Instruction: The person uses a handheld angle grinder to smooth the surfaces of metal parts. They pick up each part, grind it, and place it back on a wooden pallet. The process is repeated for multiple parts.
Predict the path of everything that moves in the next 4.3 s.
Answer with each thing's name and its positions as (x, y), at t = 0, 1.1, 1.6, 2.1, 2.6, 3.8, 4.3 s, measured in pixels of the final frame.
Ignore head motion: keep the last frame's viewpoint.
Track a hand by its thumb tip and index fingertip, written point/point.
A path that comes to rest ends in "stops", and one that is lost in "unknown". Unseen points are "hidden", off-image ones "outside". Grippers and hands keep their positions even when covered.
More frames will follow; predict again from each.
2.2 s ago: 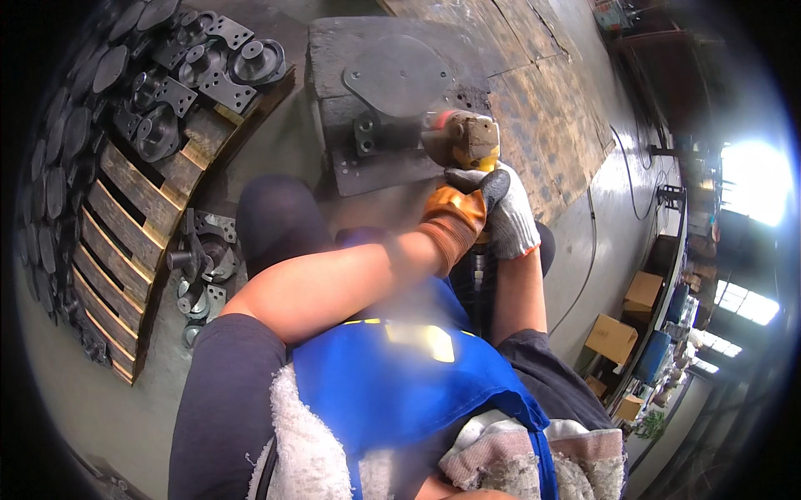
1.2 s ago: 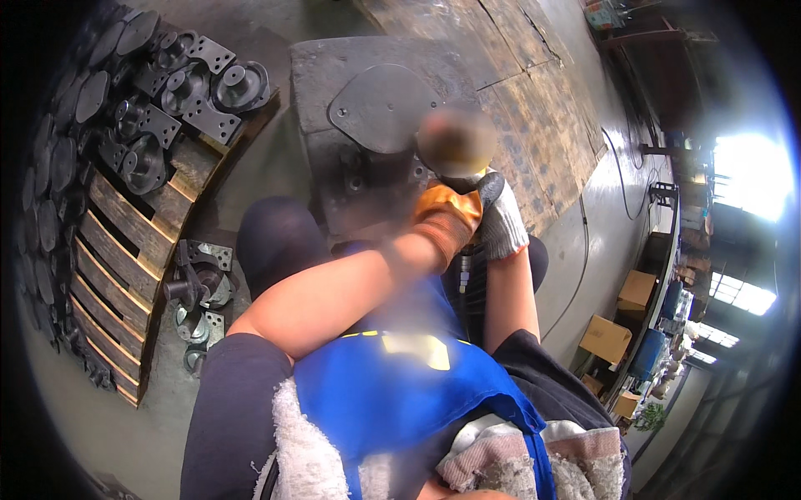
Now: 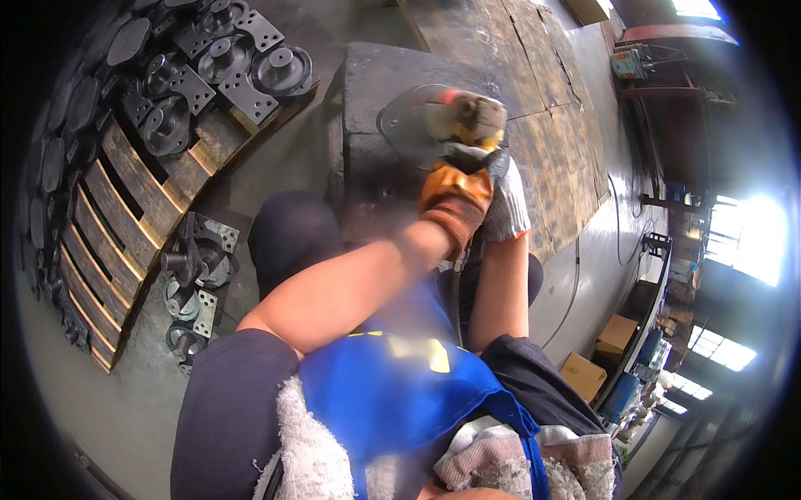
yellow pneumatic angle grinder: (476, 137) (471, 185) (460, 186) (447, 178) (448, 183) (442, 172) (433, 172)
left hand: (470, 185)/(465, 177) (465, 238)/(464, 225) (462, 248)/(459, 240) (455, 243)/(449, 228) (458, 235)/(453, 229) (450, 232)/(446, 221) (437, 227)/(433, 216)
right hand: (475, 149)/(452, 149) (442, 193)/(440, 179) (434, 201)/(434, 189) (434, 191)/(431, 183) (427, 206)/(431, 188) (439, 188)/(434, 179) (435, 184)/(423, 178)

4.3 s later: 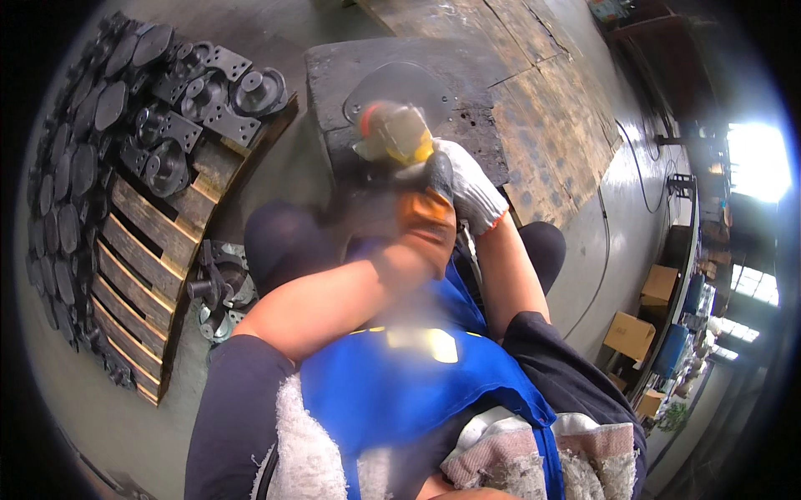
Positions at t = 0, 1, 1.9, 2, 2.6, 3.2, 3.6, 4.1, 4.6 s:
yellow pneumatic angle grinder: (414, 149) (411, 148) (407, 132) (407, 135) (570, 204) (552, 190) (539, 178) (525, 167) (511, 159)
metal part with oval flange and drilled plate: (392, 106) (392, 106) (392, 106) (392, 106) (392, 106) (392, 106) (392, 106) (410, 121) (402, 119)
left hand: (434, 202)/(428, 192) (420, 194)/(415, 186) (436, 192)/(428, 177) (434, 196)/(427, 180) (514, 269)/(492, 251) (478, 235)/(460, 208) (476, 113)/(467, 89) (429, 56)/(400, 28) (389, 40)/(366, 19)
right hand: (415, 159)/(404, 157) (417, 163)/(412, 161) (407, 169)/(408, 156) (403, 175)/(403, 159) (579, 191)/(563, 178) (557, 180)/(538, 171) (543, 167)/(529, 157) (528, 153)/(512, 147) (508, 146)/(496, 141)

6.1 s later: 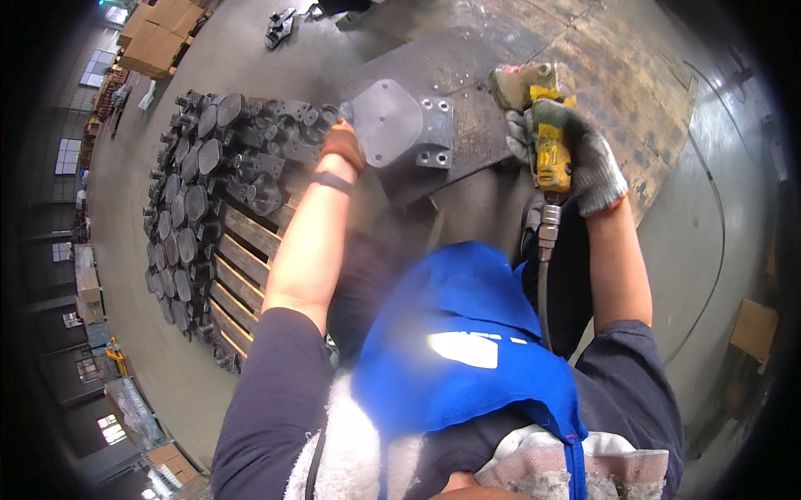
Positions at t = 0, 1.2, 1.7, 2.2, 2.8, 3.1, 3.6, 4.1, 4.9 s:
yellow pneumatic angle grinder: (546, 125) (517, 119) (521, 116) (521, 115) (512, 117) (501, 116) (463, 104) (463, 104) (482, 136)
left hand: (351, 128)/(334, 125) (508, 169)/(523, 123) (533, 157)/(530, 137) (518, 164)/(532, 140) (516, 169)/(527, 156) (516, 166)/(520, 144) (492, 172)/(491, 157) (494, 163)/(496, 143) (521, 203)/(519, 187)
right hand: (546, 108)/(524, 107) (515, 107)/(498, 110) (512, 110)/(503, 114) (508, 113)/(497, 119) (489, 114)/(488, 119) (490, 124)/(482, 126) (446, 114)/(443, 115) (443, 109)/(440, 113) (457, 155)/(458, 149)

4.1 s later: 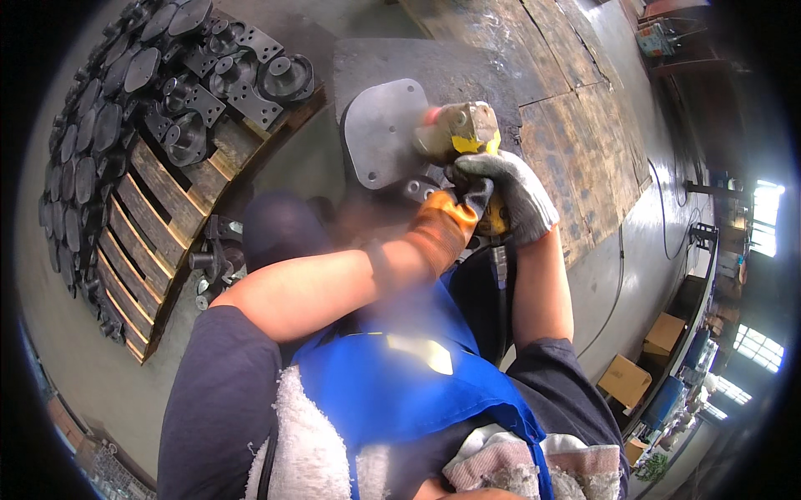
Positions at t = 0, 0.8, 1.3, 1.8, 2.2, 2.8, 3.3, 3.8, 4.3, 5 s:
yellow pneumatic angle grinder: (477, 152) (483, 198) (439, 199) (458, 201) (464, 197) (492, 173) (431, 131) (467, 188) (433, 187) (430, 183)
left hand: (473, 219)/(481, 198) (486, 269)/(487, 250) (454, 284)/(466, 259) (463, 272)/(473, 251) (469, 260)/(472, 245) (496, 223)/(478, 221) (458, 200)/(444, 165) (477, 247)/(482, 233) (452, 254)/(457, 242) (448, 251)/(451, 242)
right hand: (466, 159)/(455, 155) (464, 221)/(458, 206) (424, 233)/(419, 217) (437, 234)/(435, 216) (446, 225)/(441, 208) (476, 194)/(468, 188) (410, 153)/(403, 152) (445, 213)/(440, 201) (419, 237)/(419, 218) (427, 254)/(409, 222)

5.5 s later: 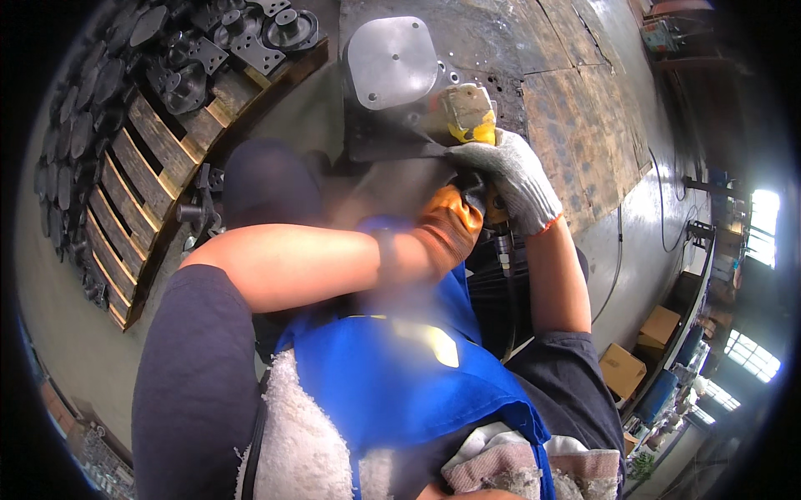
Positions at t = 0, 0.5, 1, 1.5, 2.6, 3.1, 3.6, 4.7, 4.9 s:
yellow pneumatic angle grinder: (473, 135) (446, 127) (445, 126) (472, 116) (423, 92) (601, 152) (612, 156) (595, 143) (597, 148)
metal part with oval flange and drilled plate: (397, 70) (397, 70) (397, 70) (397, 70) (397, 70) (397, 70) (383, 69) (433, 114) (427, 121)
left hand: (474, 221)/(478, 196) (460, 204)/(463, 187) (460, 216)/(467, 190) (480, 179)/(477, 164) (448, 169)/(451, 149) outside (320, 19)/(314, 43) (419, 141)/(409, 117) (388, 53)/(363, 45)
right hand: (452, 174)/(448, 154) (434, 190)/(426, 155) (426, 167)/(427, 146) (458, 129)/(448, 130) (413, 103)/(404, 109) (620, 142)/(601, 125) (628, 144)/(616, 126) (613, 124)/(597, 112) (615, 128)/(600, 117)

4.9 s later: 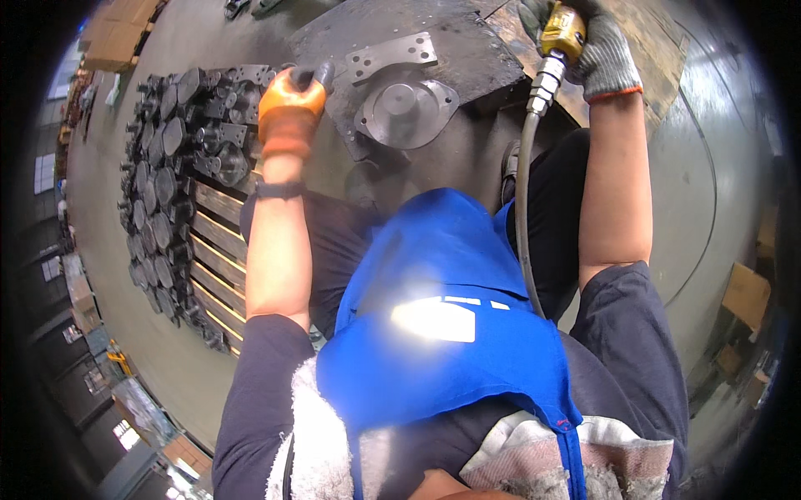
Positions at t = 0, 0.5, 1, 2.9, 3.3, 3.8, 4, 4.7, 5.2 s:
yellow pneumatic angle grinder: (564, 25) (537, 15) (489, 38) (436, 91) (477, 75) (485, 67) (507, 73) (428, 103) (436, 94)
metal part with oval flange and drilled plate: (400, 97) (400, 83) (379, 89) (365, 77) stops
left hand: (326, 70)/(310, 75) (422, 108)/(403, 89) (353, 94)/(331, 72) (471, 107)/(472, 95) (509, 108)/(506, 87) (513, 88)/(503, 81) (534, 109)/(530, 94) (472, 147)/(467, 125) (488, 139)/(474, 112)
right hand: outside outside (477, 32)/(465, 30) (433, 118)/(424, 112) (473, 92)/(464, 87) (469, 91)/(462, 88) (479, 85)/(478, 88) (417, 143)/(412, 130) (419, 127)/(412, 119)

